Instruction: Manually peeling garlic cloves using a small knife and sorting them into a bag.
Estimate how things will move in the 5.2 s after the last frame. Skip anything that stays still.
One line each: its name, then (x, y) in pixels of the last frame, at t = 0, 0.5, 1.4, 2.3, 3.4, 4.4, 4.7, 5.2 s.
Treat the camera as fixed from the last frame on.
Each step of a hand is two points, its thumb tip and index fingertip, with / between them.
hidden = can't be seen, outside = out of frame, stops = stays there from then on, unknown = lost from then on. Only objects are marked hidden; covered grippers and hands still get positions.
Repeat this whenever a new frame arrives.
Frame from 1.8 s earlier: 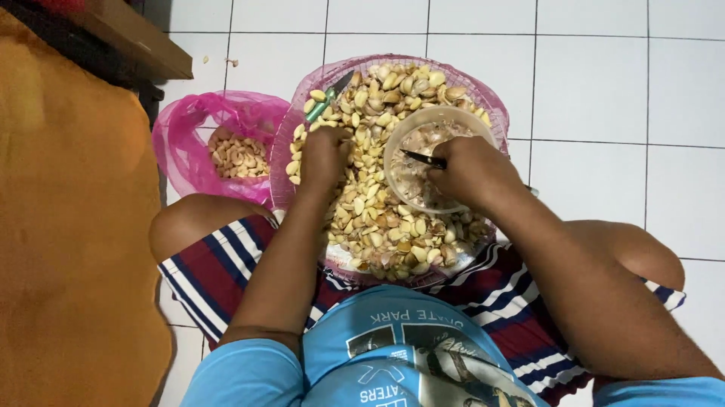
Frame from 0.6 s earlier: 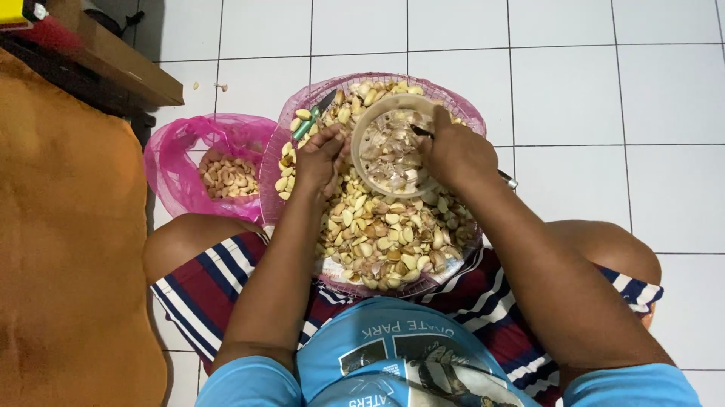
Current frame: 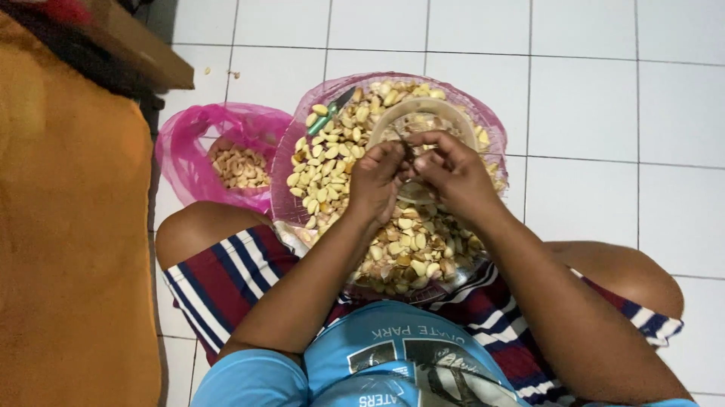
small black knife: (410, 155) (426, 163) (419, 152) (415, 150) (417, 139) (431, 149) (414, 142) (426, 144)
left hand: (397, 148)/(396, 150) (409, 150)/(410, 147) (317, 146)/(314, 144) (324, 145)/(322, 134) (396, 138)/(392, 122) (400, 128)/(392, 122) (408, 148)/(397, 138) (404, 125)/(403, 123)
right hand: (421, 160)/(415, 136) (430, 158)/(425, 145) (417, 171)/(420, 170) (409, 169)/(414, 166) (430, 148)/(417, 120) (434, 140)/(429, 113) (422, 155)/(417, 130) (429, 141)/(428, 117)

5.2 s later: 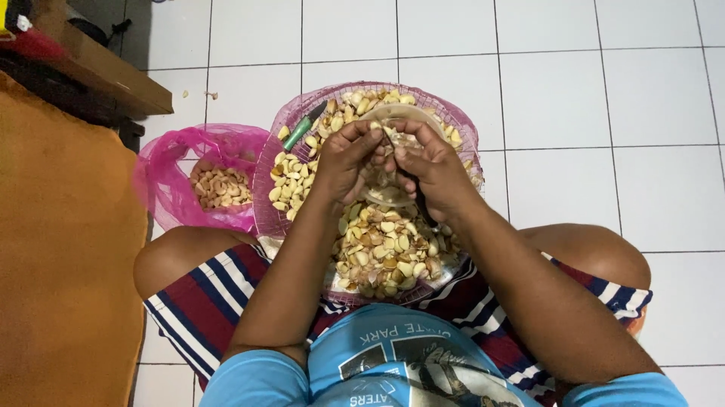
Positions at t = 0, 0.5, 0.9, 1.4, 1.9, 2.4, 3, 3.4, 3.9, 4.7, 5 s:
small black knife: (397, 150) (395, 140) (417, 143) (396, 166) (377, 155) (397, 148) (389, 156) (387, 160) (390, 160) (389, 146) (390, 141)
left hand: (375, 134)/(375, 131) (375, 136)/(373, 117) (299, 168)/(301, 161) (319, 155)/(320, 147) (327, 125)/(331, 118) (326, 195)/(318, 188) (332, 152)/(327, 142) (333, 156)/(331, 142) (310, 150)/(309, 148) (381, 147)/(375, 136) (377, 147)/(380, 138)
right hand: (399, 147)/(396, 124) (404, 143)/(398, 124) (404, 164)/(412, 149) (401, 182)/(391, 167) (386, 166)/(372, 139) (395, 161)/(393, 138) (392, 169)/(386, 156) (390, 173)/(386, 159) (393, 176)/(388, 159) (401, 155)/(389, 129) (398, 154)/(392, 130)

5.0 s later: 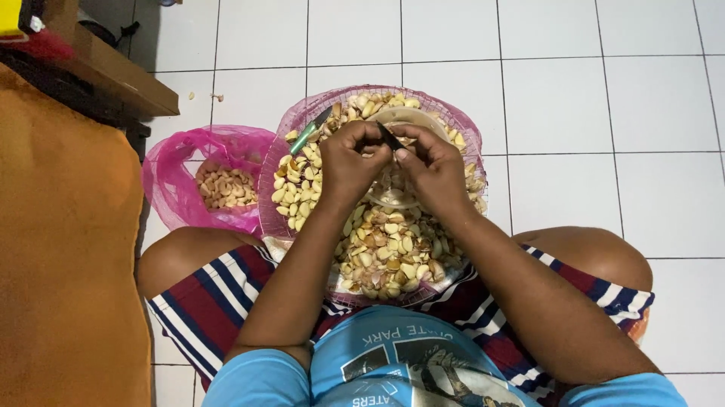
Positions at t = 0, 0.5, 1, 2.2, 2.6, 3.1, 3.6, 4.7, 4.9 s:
small black knife: (393, 141) (400, 145) (414, 165) (418, 148) (403, 145) (384, 150) (393, 146) (413, 156) (408, 153)
garlic clove: (381, 144) (369, 124) (381, 124) hidden hidden hidden hidden hidden hidden
garlic clove: hidden hidden hidden hidden (317, 136) (373, 138) (387, 153) (372, 131) (382, 135)
left hand: (379, 147)/(383, 138) (369, 125)/(361, 108) (380, 134)/(372, 112) (300, 156)/(302, 156) (326, 143)/(320, 134) (373, 147)/(371, 129) (392, 161)/(378, 149) (367, 135)/(369, 117) (377, 143)/(375, 129)
right hand: (400, 154)/(395, 130) (405, 148)/(398, 128) (412, 141)/(405, 117) (411, 169)/(418, 160) (400, 168)/(406, 135) (396, 160)/(380, 130) (399, 157)/(392, 138) (408, 153)/(409, 138) (402, 157)/(393, 131)

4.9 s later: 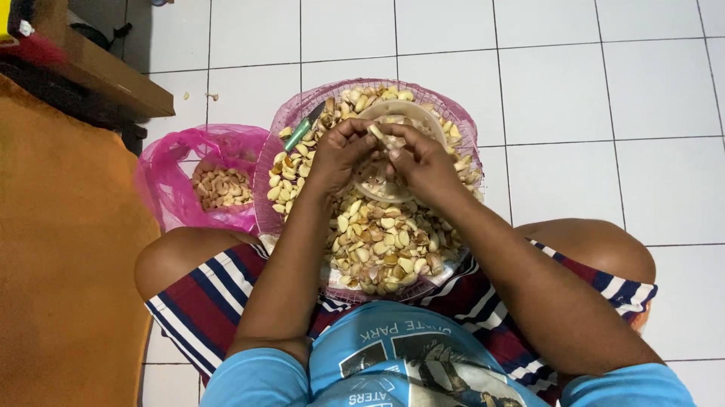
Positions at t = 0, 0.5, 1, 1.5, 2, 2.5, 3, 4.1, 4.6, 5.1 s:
small black knife: (403, 149) (391, 142) (406, 157) (400, 162) (397, 159) (375, 142) (386, 133) (383, 154) (385, 141) (399, 135)
left hand: (372, 140)/(370, 126) (365, 132)/(367, 124) (304, 170)/(305, 161) (309, 170)/(315, 161) (319, 162)/(315, 166) (366, 137)/(361, 126) (373, 147)/(371, 133) (313, 144)/(304, 140) (376, 138)/(365, 125) (380, 125)/(381, 116)
right hand: (397, 153)/(386, 128) (399, 145)/(387, 126) (411, 173)/(405, 149) (408, 173)/(406, 160) (403, 172)/(400, 158) (395, 150)/(379, 120) (398, 136)/(386, 128) (389, 167)/(377, 139) (396, 150)/(382, 126) (407, 139)/(401, 120)

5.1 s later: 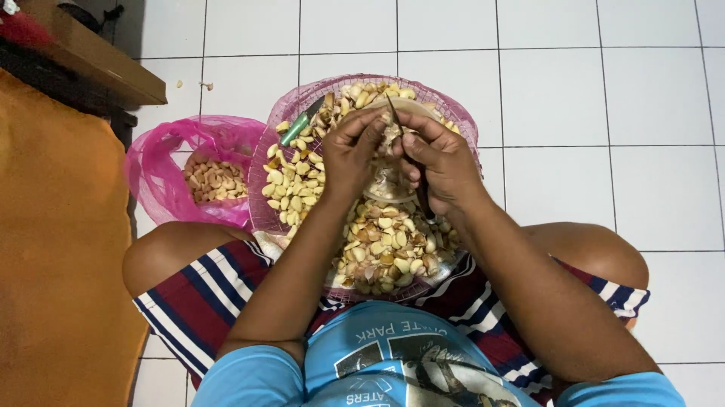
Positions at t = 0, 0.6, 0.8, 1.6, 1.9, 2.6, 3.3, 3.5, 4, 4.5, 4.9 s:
small black knife: (401, 131) (401, 123) (407, 148) (395, 126) (405, 130) (422, 136) (403, 119) (416, 141) (390, 152) (394, 150) (408, 147)
garlic clove: (386, 120) (383, 127) (372, 116) (375, 132) (343, 123) hidden hidden hidden hidden hidden hidden
garlic clove: hidden hidden hidden hidden hidden hidden hidden (326, 116) (372, 140) (386, 146) (385, 142)
left hand: (381, 121)/(382, 111) (380, 136)/(381, 119) (372, 121)/(370, 107) (377, 134)/(370, 116) (344, 134)/(337, 89) (290, 138)/(294, 139) (305, 123)/(306, 123) (311, 115)/(313, 109) (374, 147)/(369, 132) (385, 150)/(385, 131) (384, 151)/(381, 131)
right hand: (409, 135)/(403, 116) (406, 137)/(398, 110) (406, 135)/(399, 110) (405, 136)/(397, 114) (413, 147)/(399, 121) (401, 143)/(410, 120) (414, 133)/(406, 97) (428, 156)/(426, 113) (399, 165)/(394, 134) (401, 154)/(395, 141) (411, 152)/(406, 131)

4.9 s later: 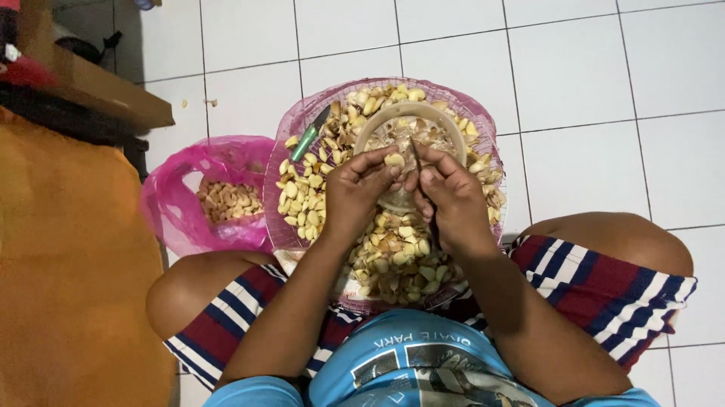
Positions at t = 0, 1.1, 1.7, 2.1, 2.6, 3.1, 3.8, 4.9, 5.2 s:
small black knife: (419, 167) (418, 165) (397, 171) (384, 176) (393, 170) (388, 167) (405, 166) (384, 172) (388, 170)
garlic clove: hidden hidden (327, 139) (375, 157) (379, 158) (375, 161) (361, 140) hidden hidden
left hand: (394, 172)/(389, 150) (321, 187)/(330, 180) (331, 148)/(337, 140) (372, 166)/(372, 145) (385, 169)/(377, 146) (373, 166)/(355, 115) (357, 143)/(364, 125) (284, 129)/(288, 115) (325, 138)/(331, 137)
right hand: (423, 173)/(416, 150) (426, 176)/(422, 145) (407, 181)/(400, 150) (392, 181)/(380, 150) (399, 173)/(392, 152) (397, 174)/(387, 151) (413, 167)/(403, 144) (396, 185)/(390, 157) (399, 181)/(394, 145)

